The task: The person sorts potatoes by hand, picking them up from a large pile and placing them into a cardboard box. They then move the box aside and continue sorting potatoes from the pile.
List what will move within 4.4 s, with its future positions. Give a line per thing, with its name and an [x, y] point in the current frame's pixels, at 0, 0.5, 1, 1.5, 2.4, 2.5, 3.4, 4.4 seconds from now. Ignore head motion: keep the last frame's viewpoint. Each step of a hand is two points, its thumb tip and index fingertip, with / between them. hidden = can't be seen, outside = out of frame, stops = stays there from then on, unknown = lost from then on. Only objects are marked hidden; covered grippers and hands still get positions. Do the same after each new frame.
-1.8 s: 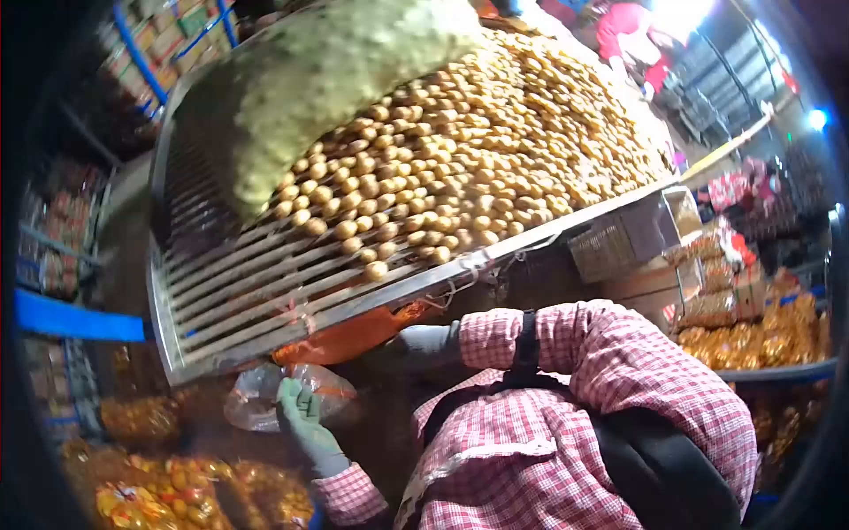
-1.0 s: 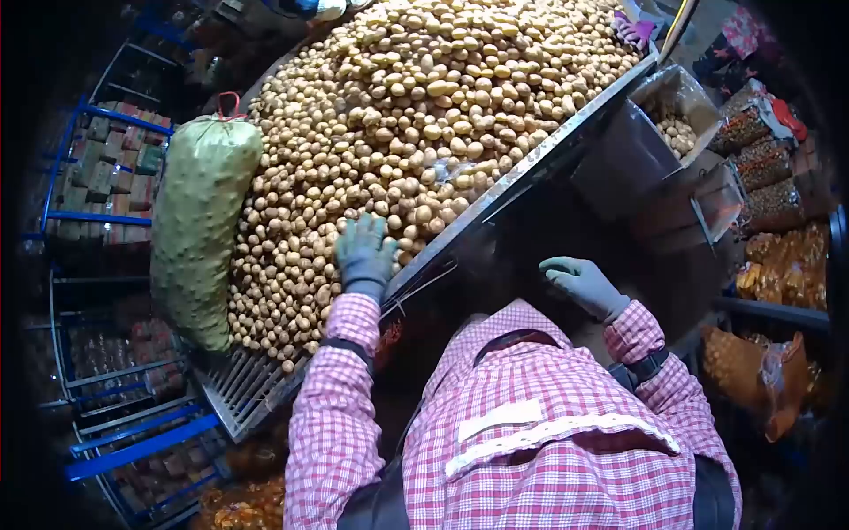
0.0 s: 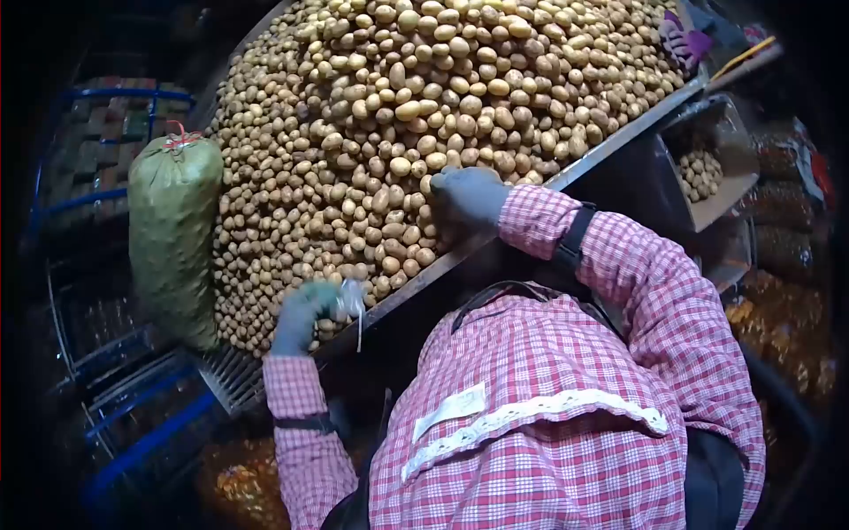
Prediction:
small clear plastic scrap: [350, 299] [413, 291] hidden hidden hidden hidden hidden hidden
left hand: [333, 294]/[337, 293] [409, 291]/[408, 289] [482, 68]/[465, 29] [487, 36]/[477, 9] [491, 29]/[468, 9] [490, 31]/[467, 10] [494, 24]/[469, 6] [608, 64]/[604, 61]
right hand: [447, 206]/[442, 197] [492, 155]/[480, 143] [604, 99]/[596, 97] [642, 31]/[638, 32] outside outside outside [610, 55]/[600, 64]

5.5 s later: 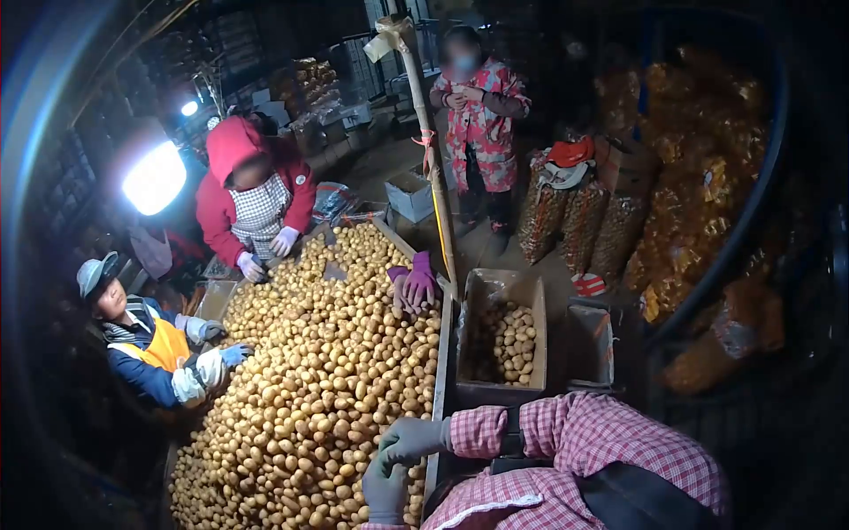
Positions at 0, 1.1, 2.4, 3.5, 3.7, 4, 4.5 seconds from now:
left hand: [402, 465]/[402, 456] [358, 448]/[350, 442] [287, 473]/[268, 464] stops
right hand: [386, 461]/[390, 465] [348, 430]/[352, 434] [292, 376]/[281, 369] [312, 371]/[298, 359] [330, 346]/[324, 332] [349, 387]/[337, 370] [392, 388]/[387, 367]

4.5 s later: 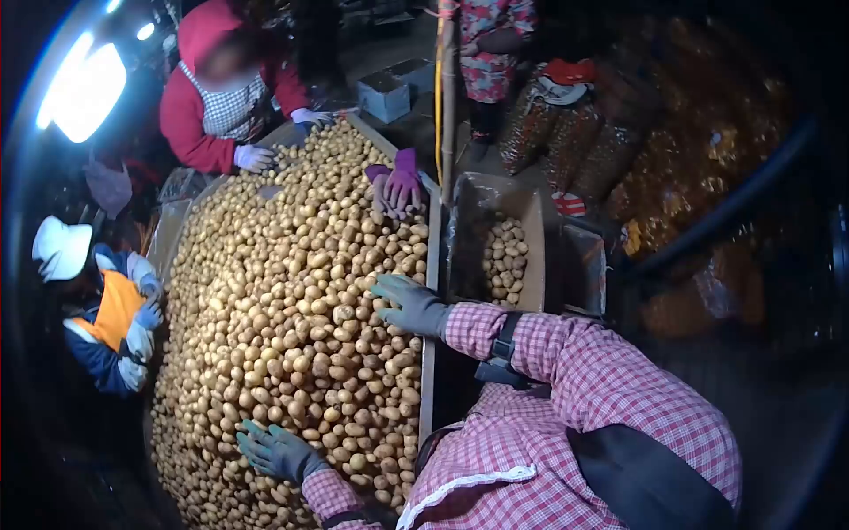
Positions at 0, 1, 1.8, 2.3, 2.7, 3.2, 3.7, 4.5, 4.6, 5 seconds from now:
left hand: [268, 429]/[242, 423] [380, 387]/[349, 373] [409, 379]/[385, 369] [389, 381]/[371, 364] [469, 335]/[452, 312] [605, 323]/[598, 303] [613, 310]/[601, 301] [627, 264]/[618, 266] [628, 258]/[618, 259] [612, 217]/[604, 219]
right hand: [380, 313]/[372, 287] [531, 293]/[523, 284] [525, 290]/[513, 290] [448, 345]/[437, 346] [534, 322]/[523, 320] [664, 310]/[658, 311] [695, 294]/[686, 295] [695, 233]/[687, 234] [691, 228]/[684, 231] [668, 187]/[661, 191]

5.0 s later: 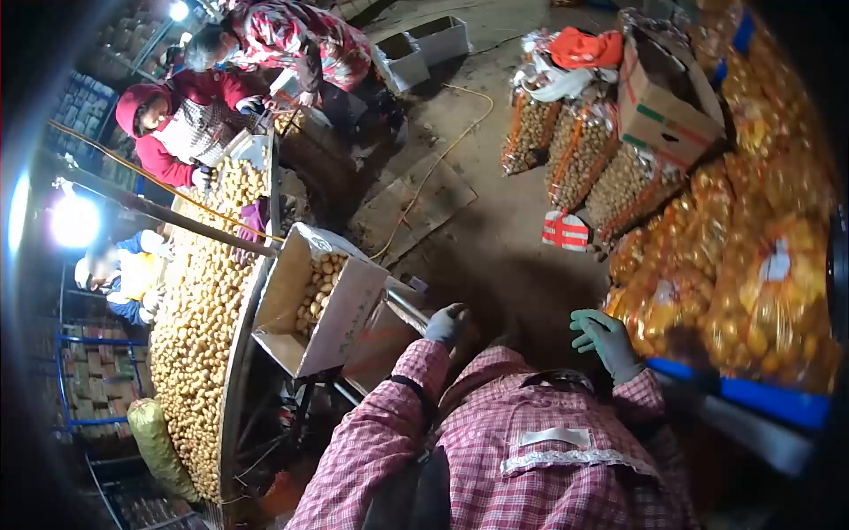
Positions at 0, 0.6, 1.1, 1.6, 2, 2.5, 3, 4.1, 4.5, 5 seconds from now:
left hand: [468, 314]/[465, 310] [437, 301]/[437, 302] [463, 328]/[465, 329] [464, 350]/[465, 350] [437, 411]/[441, 409] [468, 475]/[477, 473] [454, 496]/[460, 492] [363, 519]/[365, 516] [287, 499]/[287, 493] [200, 440]/[201, 434]
right hand: [585, 320]/[575, 316] [530, 207]/[518, 210] [494, 193]/[490, 203] [484, 213]/[480, 221] [459, 283]/[451, 290] [383, 382]/[384, 388] [351, 425]/[360, 431] [270, 480]/[276, 479] [230, 450]/[234, 450] [203, 407]/[208, 406]

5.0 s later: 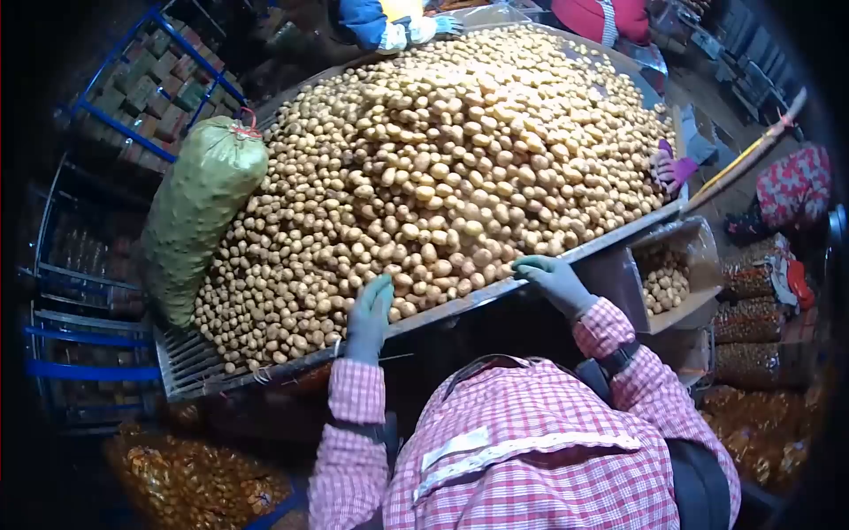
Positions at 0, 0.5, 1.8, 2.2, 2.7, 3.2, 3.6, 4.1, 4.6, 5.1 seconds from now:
small brown potato: hidden hidden [416, 239] [442, 260] hidden hidden hidden hidden hidden hidden
left hand: [387, 291]/[387, 279] [349, 155]/[346, 151] [410, 230]/[423, 217] [417, 265]/[428, 253] [447, 254]/[451, 241] [464, 148]/[457, 121] [455, 132]/[443, 108] [455, 130]/[440, 110] [460, 128]/[438, 113] [463, 128]/[441, 110]
right hand: [524, 268]/[515, 269] [524, 281]/[517, 280] [422, 213]/[410, 215] [450, 241]/[432, 249] [515, 231]/[510, 241] [530, 130]/[526, 111] [545, 103]/[540, 95] [587, 96]/[591, 91] [588, 122]/[590, 106] [562, 82]/[562, 72]

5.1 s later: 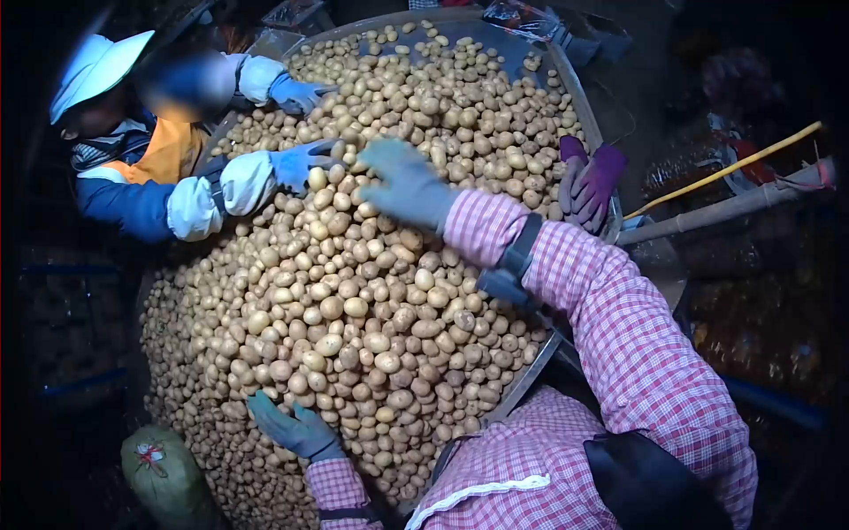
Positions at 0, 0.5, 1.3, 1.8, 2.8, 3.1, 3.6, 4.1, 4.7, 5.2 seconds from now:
small yellow potato: hidden hidden hidden hidden hidden hidden hidden [484, 337] [670, 394] hidden
left hand: [293, 399]/[257, 393] [292, 400]/[260, 395] [291, 403]/[259, 397] [291, 401]/[259, 396] [294, 404]/[258, 399] [312, 406]/[268, 399] [310, 400]/[265, 393] [305, 397]/[267, 389] [308, 399]/[271, 390] [316, 395]/[273, 377]
right hand: [367, 188]/[360, 160] [385, 188]/[374, 173] [425, 203]/[418, 188] [321, 224]/[323, 211] [434, 246]/[427, 213] [392, 413]/[374, 369] [306, 308]/[307, 296] [473, 322]/[459, 336] [688, 372]/[690, 359] [391, 426]/[360, 402]

